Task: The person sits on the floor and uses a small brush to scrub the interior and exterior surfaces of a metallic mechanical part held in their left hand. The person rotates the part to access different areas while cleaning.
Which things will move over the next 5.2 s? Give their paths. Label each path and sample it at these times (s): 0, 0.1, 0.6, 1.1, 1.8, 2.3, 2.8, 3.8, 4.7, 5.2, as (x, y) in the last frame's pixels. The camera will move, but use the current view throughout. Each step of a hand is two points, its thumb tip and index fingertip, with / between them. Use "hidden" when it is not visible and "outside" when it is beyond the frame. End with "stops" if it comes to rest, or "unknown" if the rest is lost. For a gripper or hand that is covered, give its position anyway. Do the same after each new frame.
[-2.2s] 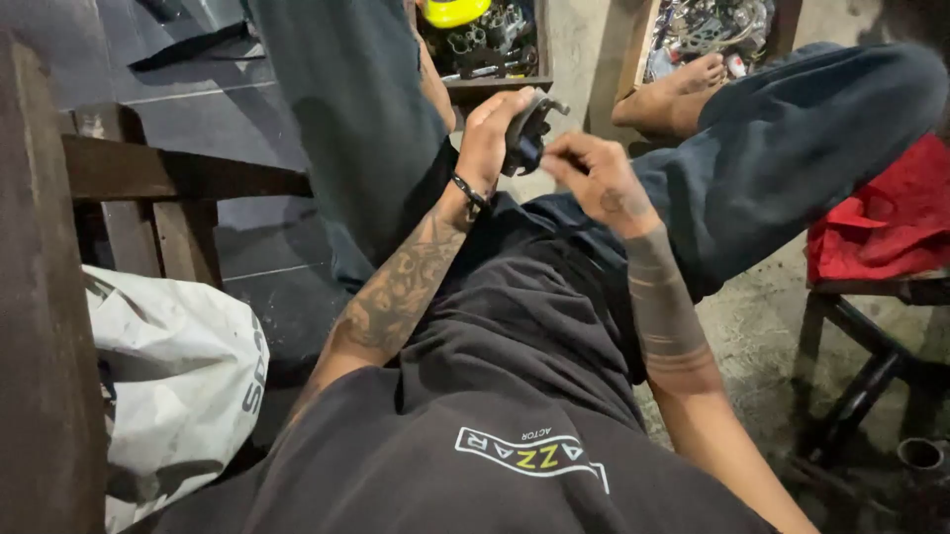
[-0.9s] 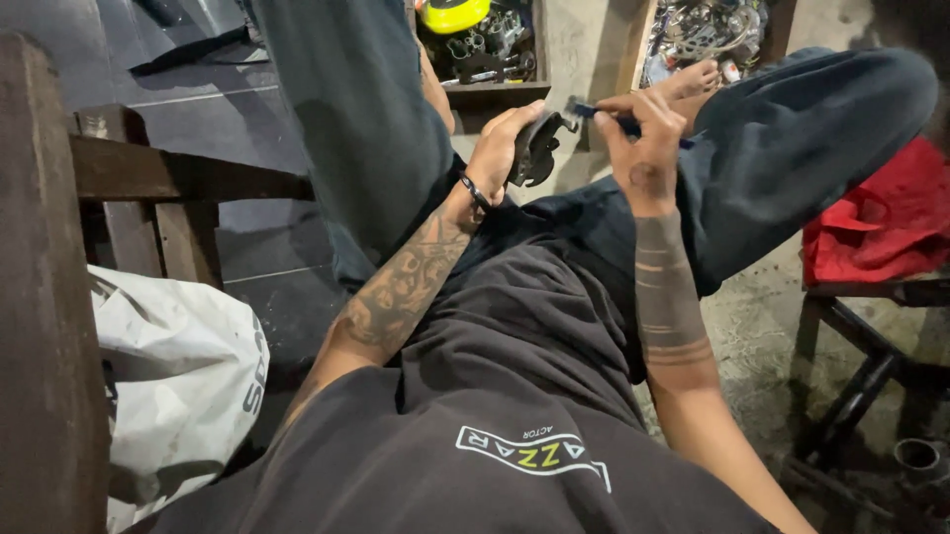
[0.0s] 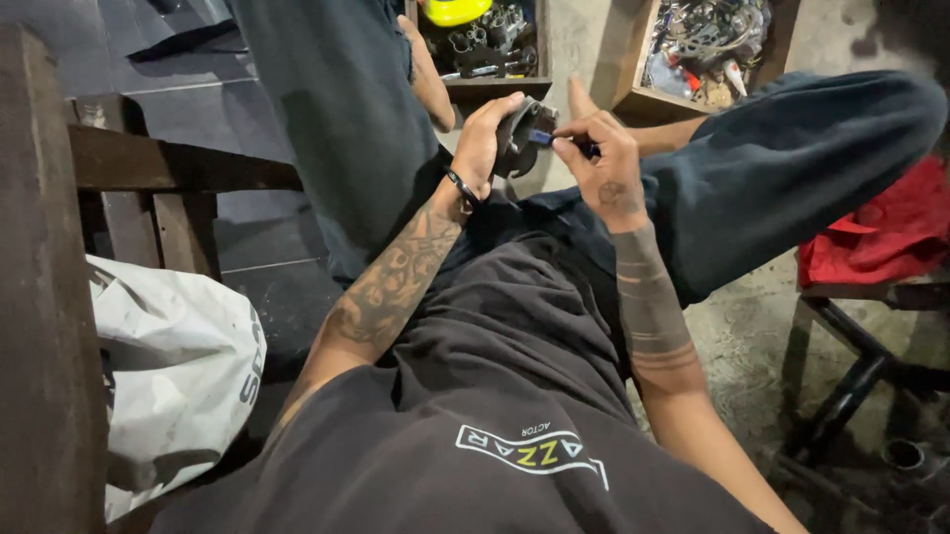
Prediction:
left hand: (517, 94)/(528, 104) (515, 95)/(530, 94) (515, 91)/(527, 101) (509, 89)/(523, 92) (501, 84)/(519, 86) (506, 86)/(523, 94) (521, 86)/(534, 89) (533, 106)/(535, 121) (519, 98)/(517, 110) (515, 95)/(517, 107)
right hand: (556, 139)/(558, 136) (555, 139)/(557, 137) (570, 129)/(569, 126) (552, 136)/(555, 129) (561, 128)/(560, 126) (569, 125)/(569, 119) (556, 130)/(557, 120) (564, 124)/(567, 118) (540, 132)/(539, 127) (541, 150)/(543, 138)

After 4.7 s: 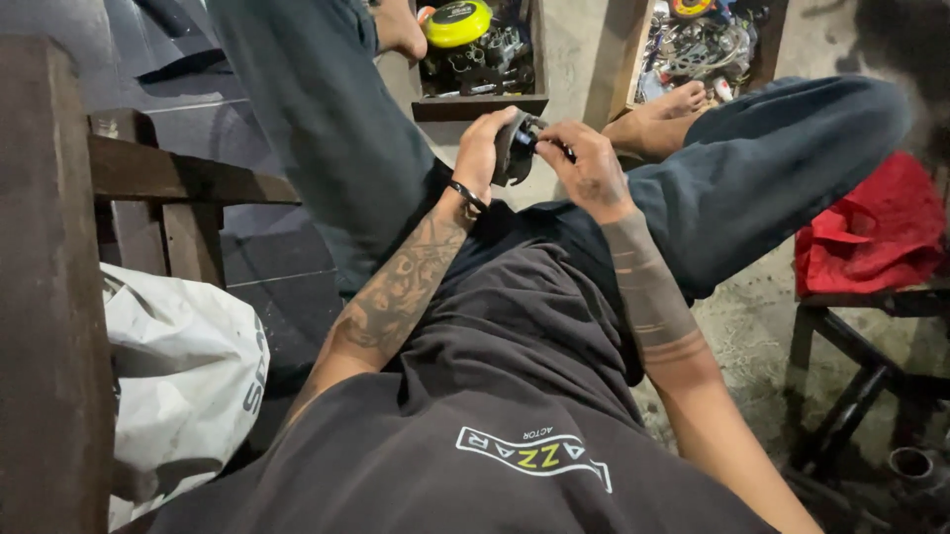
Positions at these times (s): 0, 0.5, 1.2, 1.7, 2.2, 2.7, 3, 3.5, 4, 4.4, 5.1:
small blue brush: (552, 145) (554, 152) (556, 153) (553, 160) (550, 160) (578, 143) stops
left hand: (516, 110)/(514, 122) (512, 107)/(515, 118) (513, 105)/(513, 124) (518, 112)/(519, 120) (516, 108)/(519, 112) (509, 104)/(517, 116) (502, 103)/(512, 103) stops
right hand: (537, 141)/(536, 137) (538, 158)/(540, 147) (543, 156)/(539, 144) (541, 164)/(537, 155) (541, 161)/(540, 155) (553, 140)/(554, 131) (557, 137)/(561, 129) (557, 136)/(562, 129) (546, 146)/(546, 142) (560, 135)/(562, 130) (553, 139)/(554, 137)

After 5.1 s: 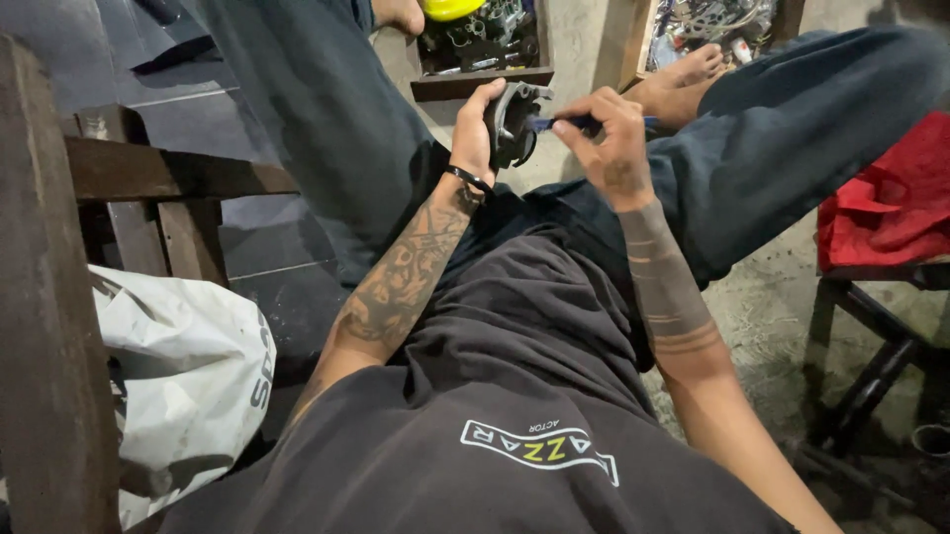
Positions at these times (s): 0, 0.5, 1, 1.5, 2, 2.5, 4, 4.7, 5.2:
small blue brush: (582, 125) (578, 127) (566, 138) (578, 128) (571, 135) (567, 140) (567, 139) (575, 129) (565, 139)
right hand: (556, 121)/(558, 118) (551, 123)/(552, 119) (542, 140)/(542, 135) (555, 124)/(555, 123) (546, 133)/(546, 130) (543, 142)/(545, 137) (543, 143)/(543, 135) (553, 129)/(556, 125) (541, 143)/(542, 138)

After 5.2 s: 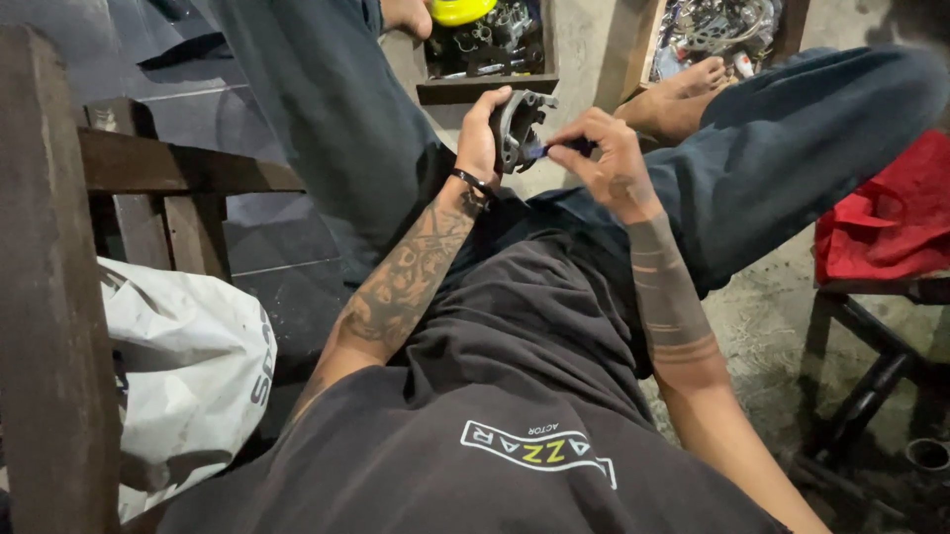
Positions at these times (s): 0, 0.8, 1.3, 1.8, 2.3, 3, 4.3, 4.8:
small blue brush: (572, 145) (583, 140) (583, 136) (574, 146) (592, 131) (594, 133) (586, 132) (579, 144)
right hand: (547, 148)/(549, 143) (561, 142)/(565, 138) (560, 134)/(561, 132) (552, 148)/(555, 144) (570, 129)/(574, 126) (572, 131)/(574, 127) (565, 130)/(570, 127) (556, 144)/(558, 140)

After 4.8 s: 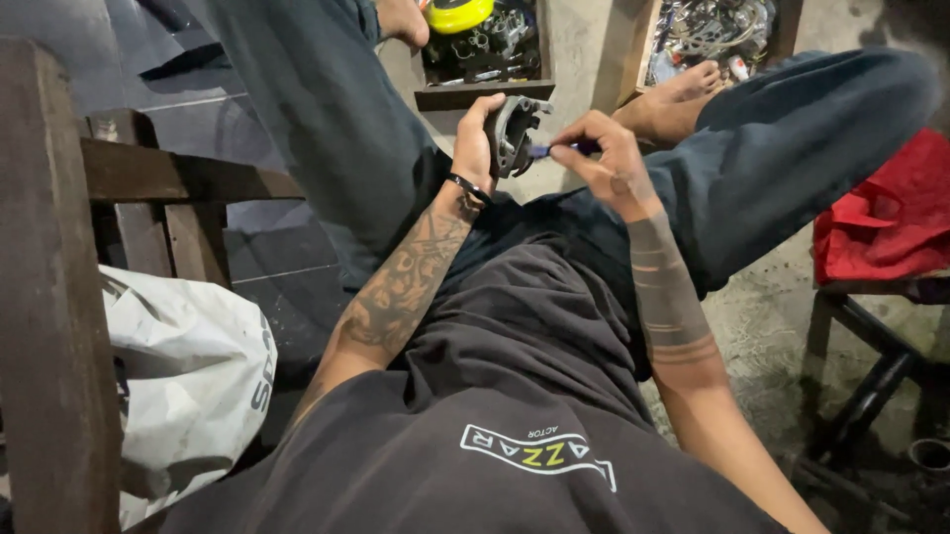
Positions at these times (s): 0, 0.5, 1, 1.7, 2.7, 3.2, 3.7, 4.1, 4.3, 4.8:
left hand: (498, 95)/(508, 107) (497, 92)/(511, 104) (495, 92)/(513, 104) (496, 93)/(513, 109) (498, 91)/(517, 105) (499, 94)/(509, 111) (499, 96)/(514, 109) (508, 96)/(524, 104) (495, 88)/(514, 104) (513, 100)/(535, 108)
right hand: (551, 149)/(554, 144) (563, 137)/(568, 134) (559, 138)/(565, 133) (559, 140)/(563, 136) (564, 138)/(570, 134) (550, 151)/(558, 147) (558, 145)/(564, 141) (564, 141)/(568, 138) (553, 146)/(558, 145) (565, 133)/(568, 122)

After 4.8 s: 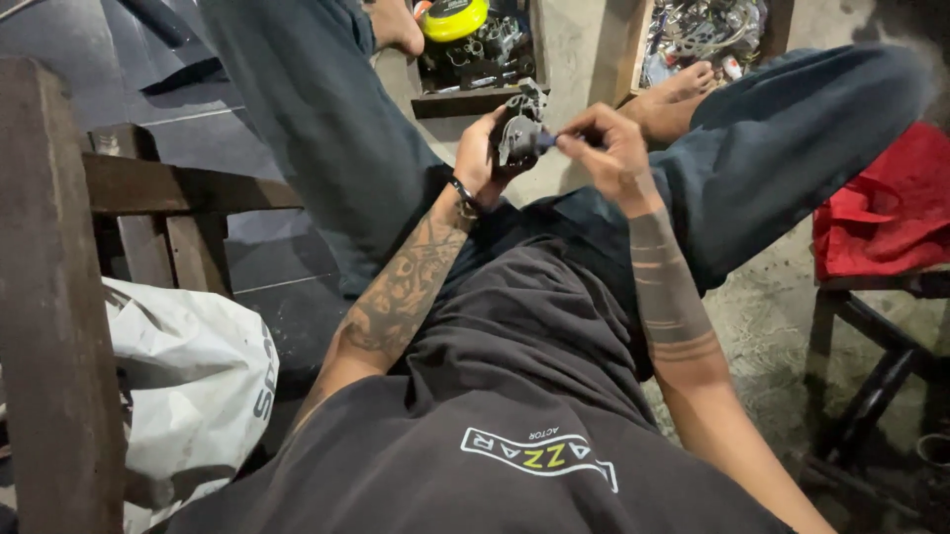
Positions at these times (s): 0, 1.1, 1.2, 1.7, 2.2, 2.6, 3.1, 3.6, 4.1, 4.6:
small blue brush: (576, 139) (571, 148) (569, 144) (574, 142) (576, 138) (562, 147) (569, 143) (569, 139) (570, 142) (556, 152)
left hand: (506, 106)/(528, 113) (522, 103)/(531, 107) (528, 103)/(535, 106) (513, 109)/(522, 114) (513, 111)/(521, 116) (517, 112)/(526, 118) (512, 112)/(520, 119) (509, 109)/(517, 115) (505, 110)/(515, 118) (513, 108)/(521, 113)
right hand: (557, 136)/(560, 126) (551, 142)/(556, 134) (548, 139)/(549, 135) (554, 138)/(555, 131) (560, 133)/(562, 127) (540, 145)/(543, 135) (550, 138)/(554, 131) (553, 136)/(557, 130) (554, 135)/(558, 127) (535, 152)/(541, 142)

